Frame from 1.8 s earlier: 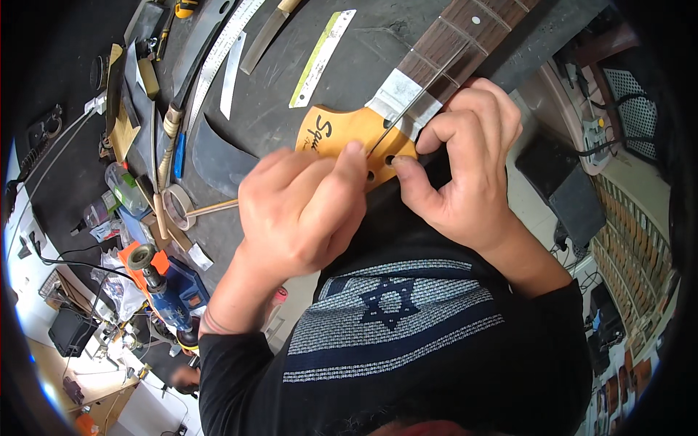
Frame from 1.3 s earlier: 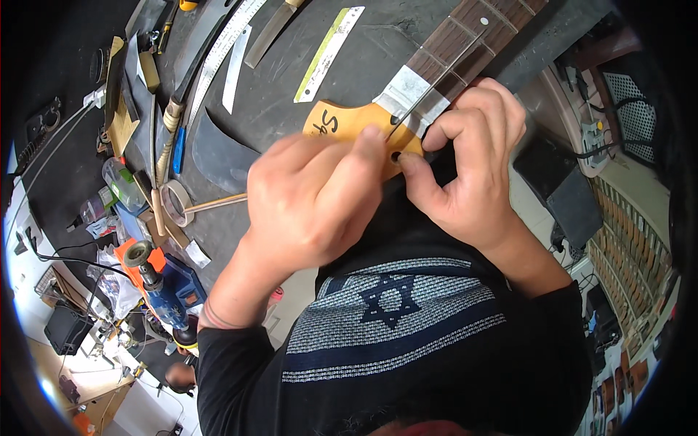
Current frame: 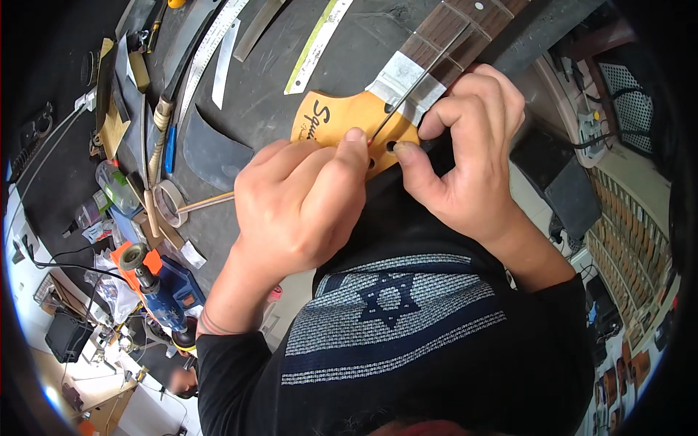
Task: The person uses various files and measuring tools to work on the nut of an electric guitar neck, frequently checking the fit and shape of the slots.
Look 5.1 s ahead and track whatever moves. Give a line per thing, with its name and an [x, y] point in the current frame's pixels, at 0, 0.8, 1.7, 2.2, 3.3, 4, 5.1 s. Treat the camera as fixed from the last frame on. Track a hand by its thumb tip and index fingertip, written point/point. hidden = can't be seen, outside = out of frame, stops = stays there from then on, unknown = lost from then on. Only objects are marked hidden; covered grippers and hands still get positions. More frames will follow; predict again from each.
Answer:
red-handled nut file: [401, 104] [427, 72] [242, 33] stops
small green-edged saw blade: [316, 44] [316, 44] [325, 34] [319, 34] [429, 34] [440, 37] [436, 36]
left hand: [351, 153]/[365, 136] [365, 139]/[380, 111] [294, 78]/[271, 74] [290, 85]/[274, 76] [353, 103]/[368, 75] [374, 95]/[391, 76] [364, 94]/[382, 80]
right hand: [397, 140]/[428, 122] [401, 145]/[424, 124] [394, 153]/[423, 134] [391, 151]/[420, 129] [389, 152]/[413, 126] [390, 154]/[412, 123] [383, 154]/[409, 117]

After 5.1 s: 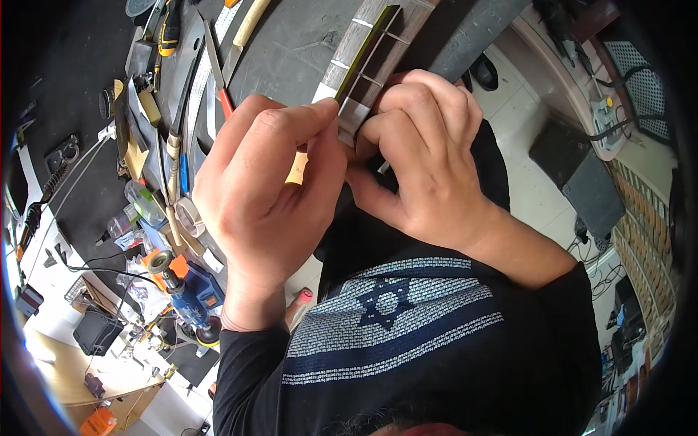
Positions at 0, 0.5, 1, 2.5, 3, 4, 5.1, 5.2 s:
red-handled nut file: [219, 78] [219, 78] [219, 78] [219, 78] [219, 78] [219, 78] [187, 119] [185, 127]
small green-edged saw blade: [364, 54] [371, 54] [256, 64] stops
left hand: [314, 124]/[319, 111] [317, 124]/[325, 115] [246, 99]/[241, 90] [349, 227]/[344, 208] [338, 221]/[329, 200] [355, 316]/[371, 277] [202, 120]/[225, 106] [208, 137]/[229, 115]
right hand: [355, 171]/[366, 136] [366, 169]/[370, 142] [391, 131]/[401, 119] [444, 184]/[417, 171] [456, 187]/[439, 167] [407, 190]/[390, 196] [403, 146]/[385, 143] [359, 170]/[344, 161]

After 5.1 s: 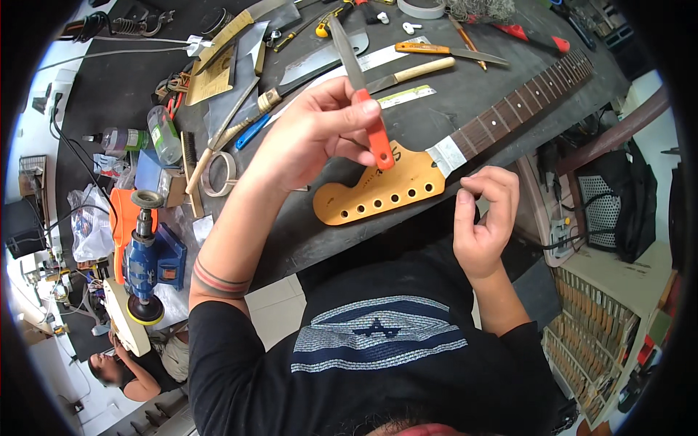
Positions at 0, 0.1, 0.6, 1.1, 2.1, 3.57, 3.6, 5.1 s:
red-handled nut file: [360, 92] [364, 95] [415, 120] [454, 150] [447, 155] [451, 153] [452, 153] [417, 178]
left hand: [374, 102]/[376, 106] [380, 114]/[382, 113] [412, 163]/[398, 152] [414, 180]/[417, 171] [410, 182]/[415, 178] [407, 181]/[418, 177] [410, 178]/[423, 174] [383, 200]/[395, 191]
right hand: [461, 190]/[463, 181] [443, 190]/[445, 179] [394, 214]/[399, 209] [438, 188]/[453, 178] [433, 181]/[450, 180] stops

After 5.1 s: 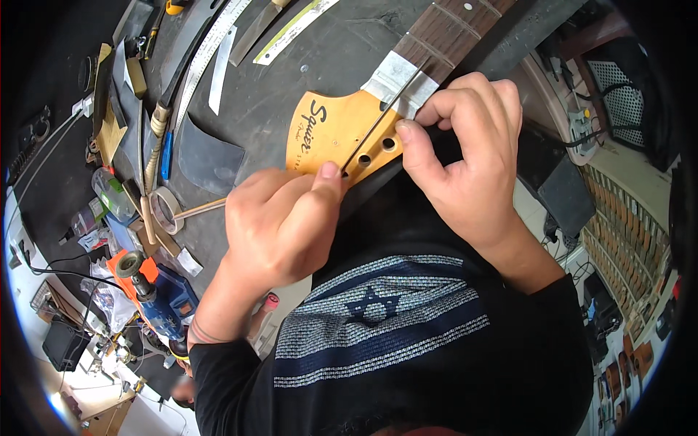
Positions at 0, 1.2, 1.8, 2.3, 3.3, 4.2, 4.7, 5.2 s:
red-handled nut file: [369, 133] [326, 45] [307, 49] stops
small green-edged saw blade: [294, 27] [294, 27] [301, 17] [301, 17] [413, 32] [428, 37] [428, 36] [433, 41]
left hand: [334, 176]/[340, 167] [310, 112]/[298, 110] [267, 63]/[258, 48] [266, 59]/[253, 59] [349, 108]/[352, 83] [369, 98]/[380, 90] [373, 97]/[383, 92] [371, 97]/[388, 92]
right hand: [401, 128]/[423, 121] [408, 129]/[427, 120] [409, 143]/[426, 126] [400, 138]/[421, 123] [397, 129]/[416, 117] unknown

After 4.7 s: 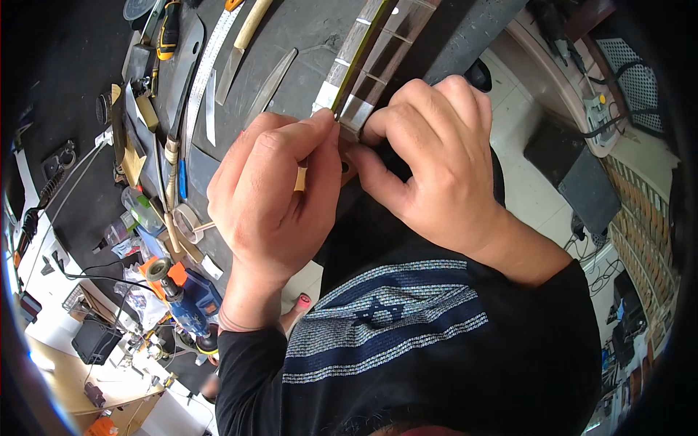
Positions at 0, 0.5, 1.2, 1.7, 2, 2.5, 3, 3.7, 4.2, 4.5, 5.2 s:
small green-edged saw blade: [363, 54] [370, 58] [369, 57] [372, 58] [241, 34] [283, 60] stops
blue-handled nut file: [182, 169] [182, 169] [182, 169] [182, 169] [182, 169] [182, 169] [182, 169] [182, 169] [182, 169] [189, 164] [199, 175]
left hand: [327, 124]/[324, 123] [324, 125]/[329, 123] [326, 126]/[330, 126] [328, 132]/[335, 125] [220, 103]/[211, 95] [162, 147]/[157, 133] [152, 201]/[145, 194] [175, 194]/[170, 191] [192, 190]/[186, 182] [182, 185]/[177, 179] [213, 216]/[208, 206]
right hand: [365, 150]/[376, 136] [363, 148]/[376, 137] [364, 151]/[375, 137] [366, 151]/[377, 136] [373, 150]/[383, 139] [389, 139]/[404, 133] [404, 123]/[413, 122] [414, 113]/[428, 117] [403, 125]/[415, 124] [390, 133]/[403, 127] [401, 123]/[410, 120]

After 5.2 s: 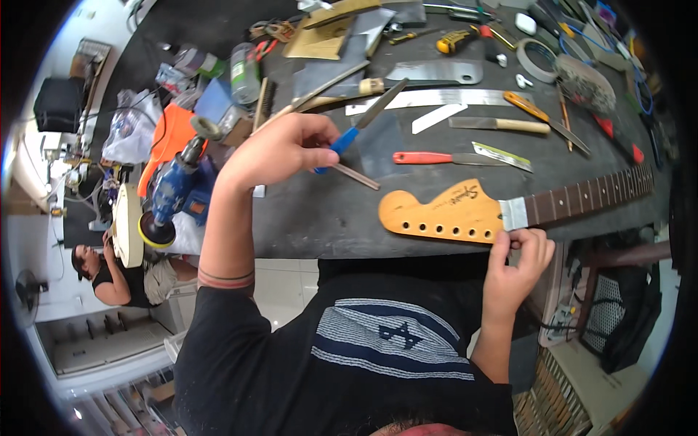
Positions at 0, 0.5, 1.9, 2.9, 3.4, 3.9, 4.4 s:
blue-handled nut file: [360, 124] [362, 122] [464, 215] [466, 219] [477, 217] [510, 208] [484, 214]
left hand: [330, 158]/[329, 146] [350, 195]/[357, 150] [425, 223]/[442, 217] [432, 227]/[437, 229] [439, 222]/[446, 229] [467, 219]/[478, 224] [452, 222]/[452, 228]
right hand: [500, 234]/[509, 238] [504, 229]/[513, 237] [479, 244]/[502, 242] stops

